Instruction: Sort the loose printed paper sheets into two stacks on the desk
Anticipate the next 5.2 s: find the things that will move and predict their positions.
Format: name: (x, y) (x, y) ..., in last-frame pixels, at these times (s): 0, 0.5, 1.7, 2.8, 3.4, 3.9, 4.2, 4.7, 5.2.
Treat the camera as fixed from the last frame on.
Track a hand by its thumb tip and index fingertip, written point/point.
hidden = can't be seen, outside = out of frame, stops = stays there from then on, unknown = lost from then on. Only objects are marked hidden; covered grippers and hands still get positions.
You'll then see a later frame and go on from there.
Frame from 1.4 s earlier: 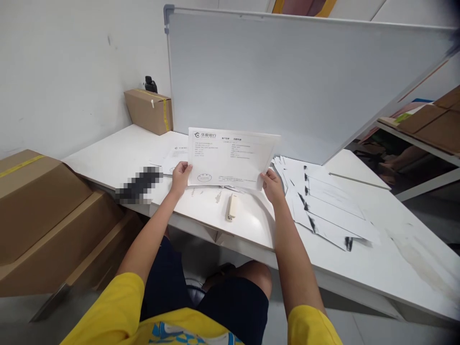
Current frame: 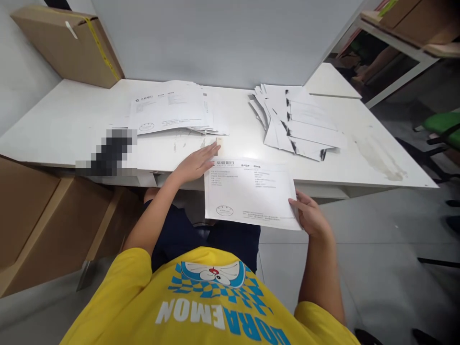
bank receipt sheets with oval stamp: (250, 193) (260, 199) hidden (300, 116) (289, 106) (291, 111) stops
left hand: (216, 163)/(222, 145) (217, 169)/(225, 152) (219, 171)/(227, 157) (216, 172)/(224, 158) (216, 170)/(224, 154) (167, 135)/(172, 119) (168, 136)/(175, 123) (171, 126)/(175, 122) (180, 134)/(181, 124)
right hand: (288, 199)/(286, 190) (298, 206)/(298, 198) unknown

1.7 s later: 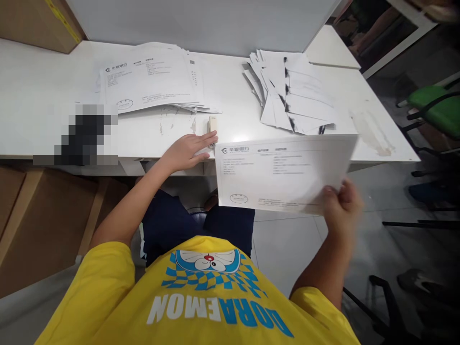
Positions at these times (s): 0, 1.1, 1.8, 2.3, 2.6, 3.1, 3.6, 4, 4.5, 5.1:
bank receipt sheets with oval stamp: hidden (298, 89) (287, 77) (289, 84) stops
bank receipt sheets with oval stamp: (146, 80) (146, 80) (146, 80) (146, 80) (147, 88) (148, 86) (152, 82) (153, 78) (153, 78) (160, 81)
left hand: (211, 155)/(220, 139) (208, 157)/(216, 141) (208, 155)/(216, 135) (148, 116)/(152, 96) (150, 118)/(157, 101) (152, 104)/(156, 99) (164, 114)/(163, 102) (163, 111)/(163, 101) (165, 114)/(163, 102) (151, 110)/(164, 94)

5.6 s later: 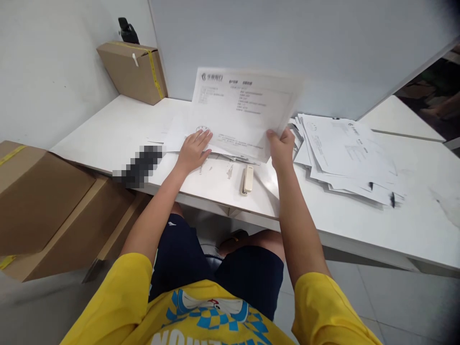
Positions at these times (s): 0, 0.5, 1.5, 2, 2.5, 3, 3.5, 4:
bank receipt sheets with oval stamp: (242, 113) (248, 120) (239, 113) (242, 110) (238, 112) (239, 113) (240, 113) (267, 237)
left hand: (211, 150)/(214, 135) (200, 139)/(186, 119) (195, 136)/(188, 135) (196, 137)/(188, 132) (194, 136)/(186, 126) (193, 137)/(185, 127) (193, 136)/(187, 128) (209, 147)/(211, 142)
right hand: (266, 131)/(267, 130) (278, 129)/(277, 128) (272, 131)/(271, 128) (265, 133)/(262, 132) (262, 135)/(263, 136) (265, 134)/(267, 133) (266, 134)/(269, 131) (314, 251)/(315, 246)

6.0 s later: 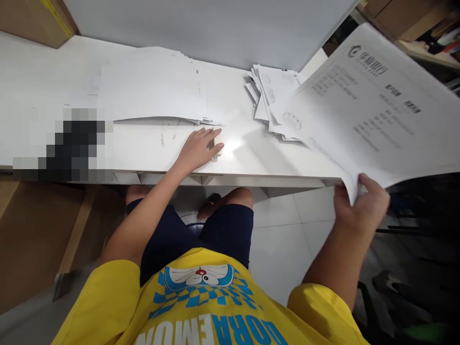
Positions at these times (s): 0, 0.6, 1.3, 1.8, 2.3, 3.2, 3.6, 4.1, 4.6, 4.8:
bank receipt sheets with oval stamp: (367, 115) (286, 95) (286, 102) (290, 108) stops
printed form with blank back: (152, 88) (152, 88) (152, 88) (150, 90) (120, 83) (102, 16) (106, 34) (105, 33) (78, 27) outside
invoice sheet with QR code: hidden hidden hidden hidden (170, 87) (165, 87) (183, 108) (207, 78) (166, 12) outside
left hand: (223, 145)/(221, 130) (219, 143)/(217, 130) (172, 121)/(169, 98) (159, 113)/(167, 105) (108, 88)/(123, 102) (108, 96)/(100, 63) (116, 101)/(114, 73) (115, 99)/(115, 74) (86, 96)/(103, 83) (40, 123)/(74, 98)
right hand: (347, 182)/(350, 174) (288, 120)/(305, 110) (287, 131)/(309, 120) (290, 132)/(306, 125) (238, 120)/(237, 109) (194, 106)/(197, 115) (224, 101)/(223, 107) (247, 93)/(241, 87) (203, 79)/(201, 72) (134, 129)/(125, 122)

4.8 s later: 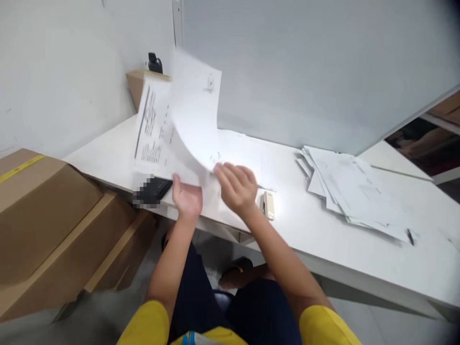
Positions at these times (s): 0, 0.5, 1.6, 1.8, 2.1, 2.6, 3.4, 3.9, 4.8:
printed form with blank back: (158, 129) (133, 219) (137, 242) hidden hidden hidden hidden hidden hidden
invoice sheet with QR code: (195, 110) (196, 208) (203, 237) (208, 237) (210, 235) (219, 240) (254, 273) (326, 297) (351, 300)
left hand: (173, 165)/(190, 153) (190, 222)/(177, 209) (169, 245)/(165, 229) (153, 251)/(161, 229) (167, 243)/(158, 230) (149, 243)/(160, 233) (197, 253)/(192, 236) (254, 254)/(249, 230) (262, 253)/(264, 238)
right hand: (217, 177)/(209, 170) (227, 256)/(212, 250) (249, 260)/(247, 237) (254, 262)/(249, 237) (256, 255)/(255, 234) (264, 257)/(258, 239) (300, 294)/(290, 284) (386, 332)/(368, 309) (419, 336)/(401, 311)

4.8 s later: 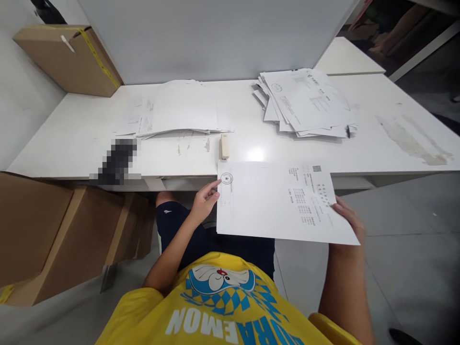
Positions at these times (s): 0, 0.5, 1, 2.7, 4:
invoice sheet with QR code: (280, 199) (287, 196) (285, 194) (309, 199) (307, 108)
left hand: (220, 193)/(222, 181) (223, 189)/(226, 178) (222, 185)/(224, 174) (213, 165)/(227, 154) (211, 166)/(226, 156)
right hand: (331, 204)/(325, 194) (341, 195)/(335, 188) (339, 192)/(331, 183) (373, 210)/(379, 196) (313, 144)/(340, 136)

